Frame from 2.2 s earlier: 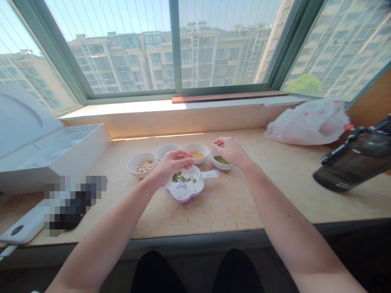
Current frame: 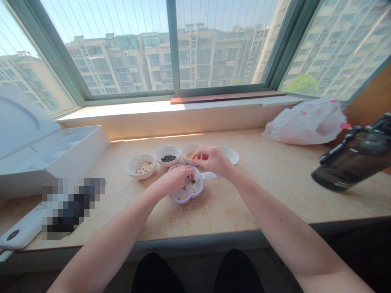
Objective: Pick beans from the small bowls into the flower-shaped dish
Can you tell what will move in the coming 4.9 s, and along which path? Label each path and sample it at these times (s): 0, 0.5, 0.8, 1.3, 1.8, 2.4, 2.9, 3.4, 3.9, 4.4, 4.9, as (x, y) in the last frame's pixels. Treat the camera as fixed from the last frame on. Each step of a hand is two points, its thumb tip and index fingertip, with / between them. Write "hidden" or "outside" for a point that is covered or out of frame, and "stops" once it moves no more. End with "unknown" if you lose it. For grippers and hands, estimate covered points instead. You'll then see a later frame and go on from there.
pinch of green mung beans: (191, 160) (191, 161) (194, 159) (219, 146) hidden hidden hidden hidden hidden hidden hidden
pinch of green mung beans: hidden hidden hidden (185, 158) (186, 159) (187, 161) (186, 158) (193, 151) (203, 144) (213, 140) (220, 145)
left hand: (191, 180)/(193, 182) (187, 180)/(190, 181) (189, 168)/(189, 168) (191, 161)/(187, 158) (192, 161)/(187, 158) (194, 164)/(188, 160) (186, 159)/(186, 153) (186, 159)/(187, 152) (185, 180)/(194, 177) (183, 187)/(185, 188) (186, 182)/(187, 188)
right hand: (189, 162)/(192, 163) (190, 162)/(193, 163) (194, 159)/(195, 159) (218, 146)/(218, 149) (201, 152)/(200, 152) (185, 164)/(188, 165) (190, 158)/(189, 160) (192, 152)/(190, 153) (204, 145)/(203, 149) (212, 141)/(211, 142) (224, 147)/(219, 147)

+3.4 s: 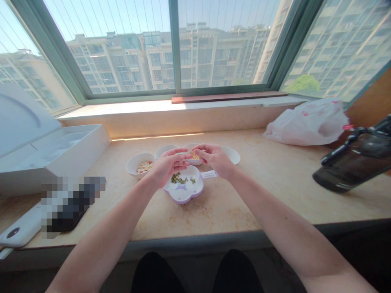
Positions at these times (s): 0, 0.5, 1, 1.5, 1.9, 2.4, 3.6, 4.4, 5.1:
pinch of green mung beans: (194, 151) (205, 144) (214, 140) (221, 145) hidden hidden hidden hidden hidden
pinch of green mung beans: hidden hidden hidden hidden hidden (191, 157) (190, 160) (210, 141) (219, 147)
left hand: (187, 159)/(188, 152) (186, 180)/(195, 177) (183, 187)/(185, 188) (186, 182)/(188, 188) (189, 180)/(189, 186) (187, 167)/(194, 162) (192, 160)/(188, 154) (187, 178)/(188, 183) (193, 167)/(189, 167)
right hand: (193, 152)/(191, 153) (206, 145)/(204, 149) (213, 140)/(212, 142) (225, 147)/(220, 147) (219, 148)/(217, 148) (216, 147)/(215, 148) (189, 162)/(190, 162) (211, 135)/(207, 144) (218, 149)/(217, 149)

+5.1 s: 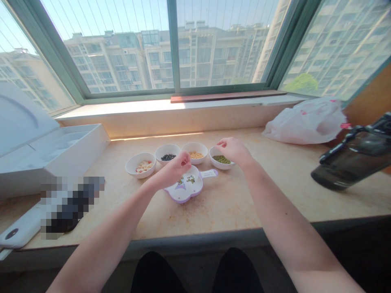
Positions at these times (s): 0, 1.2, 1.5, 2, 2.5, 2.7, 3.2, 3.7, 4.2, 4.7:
pinch of green mung beans: (188, 156) (189, 156) (197, 148) (198, 148) (198, 148) (200, 147) (205, 141) (211, 147) hidden hidden
left hand: (192, 166)/(189, 167) (190, 161)/(189, 154) (191, 170)/(197, 170) (187, 178)/(187, 185) (189, 180)/(189, 186) (189, 180)/(191, 186) (194, 161)/(191, 159) (190, 157)/(187, 152) (191, 155)/(187, 153) (191, 156)/(191, 157)
right hand: (217, 148)/(217, 148) (189, 156)/(190, 159) (195, 146)/(196, 153) (198, 145)/(198, 156) (197, 147)/(198, 157) (199, 145)/(199, 155) (204, 138)/(206, 150) (211, 147)/(212, 151) (194, 152)/(193, 155) (187, 158)/(188, 161)

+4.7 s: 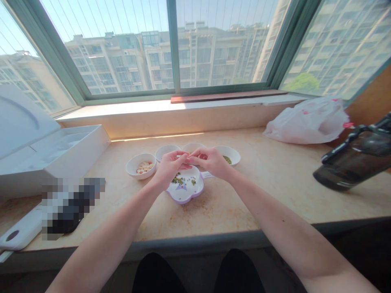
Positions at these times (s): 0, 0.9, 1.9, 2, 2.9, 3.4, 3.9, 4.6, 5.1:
pinch of green mung beans: (188, 158) (213, 148) hidden hidden hidden hidden hidden hidden hidden
left hand: (192, 157)/(191, 158) (188, 178)/(191, 183) (186, 155)/(181, 153) (187, 156)/(182, 154) (192, 183)/(197, 182) (191, 182)/(194, 187) (187, 180)/(191, 184) (186, 174)/(191, 173) (193, 164)/(186, 156)
right hand: (188, 159)/(189, 161) (214, 149)/(213, 149) (196, 151)/(195, 151) (192, 156)/(191, 154) (213, 145)/(212, 147) (215, 149)/(216, 150) (210, 151)/(210, 153) (207, 151)/(208, 153) (205, 150)/(205, 152)

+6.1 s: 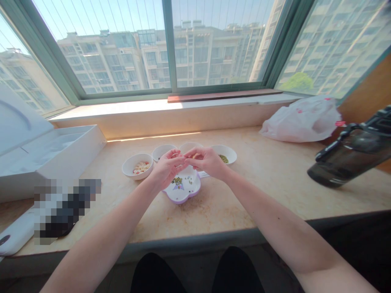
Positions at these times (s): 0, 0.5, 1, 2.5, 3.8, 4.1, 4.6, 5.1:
small black bean: (189, 191) (189, 191) (189, 191) (166, 147) hidden hidden hidden hidden
left hand: (187, 159)/(180, 154) (186, 160)/(182, 152) (186, 189)/(189, 189) (167, 146)/(168, 149) (170, 155)/(174, 156) (170, 155)/(174, 156) (176, 169)/(183, 170) (182, 183)/(186, 186)
right hand: (183, 162)/(183, 160) (196, 144)/(197, 148) (226, 123)/(222, 128) (199, 152)/(198, 152) (178, 180)/(180, 184) (174, 172)/(178, 175) (187, 152)/(192, 158) (194, 142)/(197, 148)

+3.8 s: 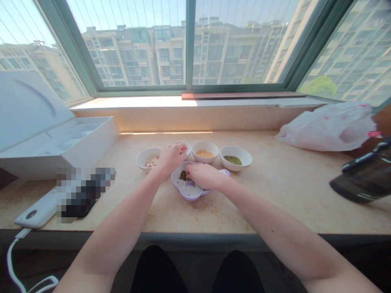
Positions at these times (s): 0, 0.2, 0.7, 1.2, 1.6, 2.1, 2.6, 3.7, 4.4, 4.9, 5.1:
left hand: (183, 152)/(186, 153) (183, 152)/(187, 153) (189, 166)/(195, 168) (193, 181)/(197, 184) (196, 178)/(196, 183) (197, 176)/(200, 182) (192, 172)/(202, 176) (175, 145)/(179, 145) (182, 147)/(184, 147) (183, 148)/(186, 148) (184, 150)/(187, 151)
right hand: (189, 177)/(191, 181) (186, 169)/(190, 172) (205, 150)/(208, 156) (210, 141)/(212, 147) (228, 148)/(227, 151) (228, 153)/(229, 155) (225, 153)/(228, 151) (186, 181)/(182, 178) (185, 178)/(185, 180) (185, 166)/(190, 170) (194, 151)/(200, 164)

